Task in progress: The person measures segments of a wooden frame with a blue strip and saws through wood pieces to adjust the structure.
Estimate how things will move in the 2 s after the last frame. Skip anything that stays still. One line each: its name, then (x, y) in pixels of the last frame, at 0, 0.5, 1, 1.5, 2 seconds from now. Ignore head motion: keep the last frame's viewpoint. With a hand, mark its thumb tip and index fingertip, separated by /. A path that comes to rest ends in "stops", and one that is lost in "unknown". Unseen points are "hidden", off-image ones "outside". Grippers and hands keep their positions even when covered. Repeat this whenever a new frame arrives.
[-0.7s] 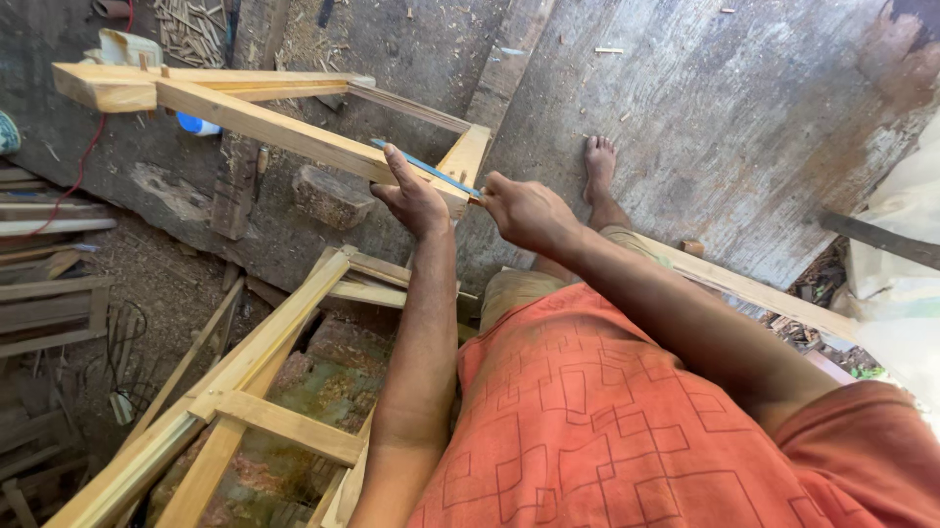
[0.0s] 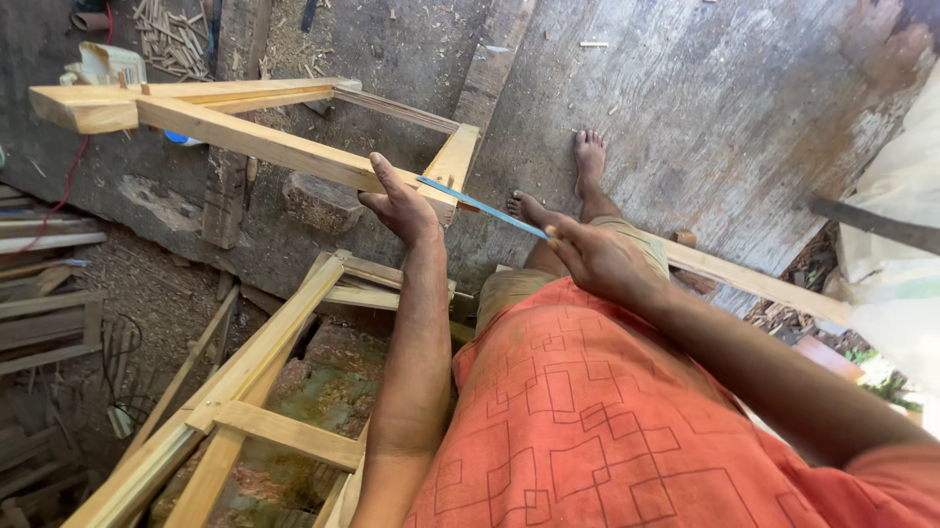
triangular wooden frame: (279, 147) (281, 144) (282, 140) (280, 154) (312, 164)
blue hacksaw blade: (485, 208) (471, 199) (470, 191) (542, 167) (540, 106)
left hand: (378, 160)/(371, 184) (376, 157)/(373, 179) (381, 152)/(369, 177) (401, 160)/(374, 189) (400, 174)/(383, 188)
right hand: (545, 240)/(544, 230) (539, 231)/(540, 225) (524, 221)/(521, 207) (589, 199)/(600, 167) (607, 130)/(611, 110)

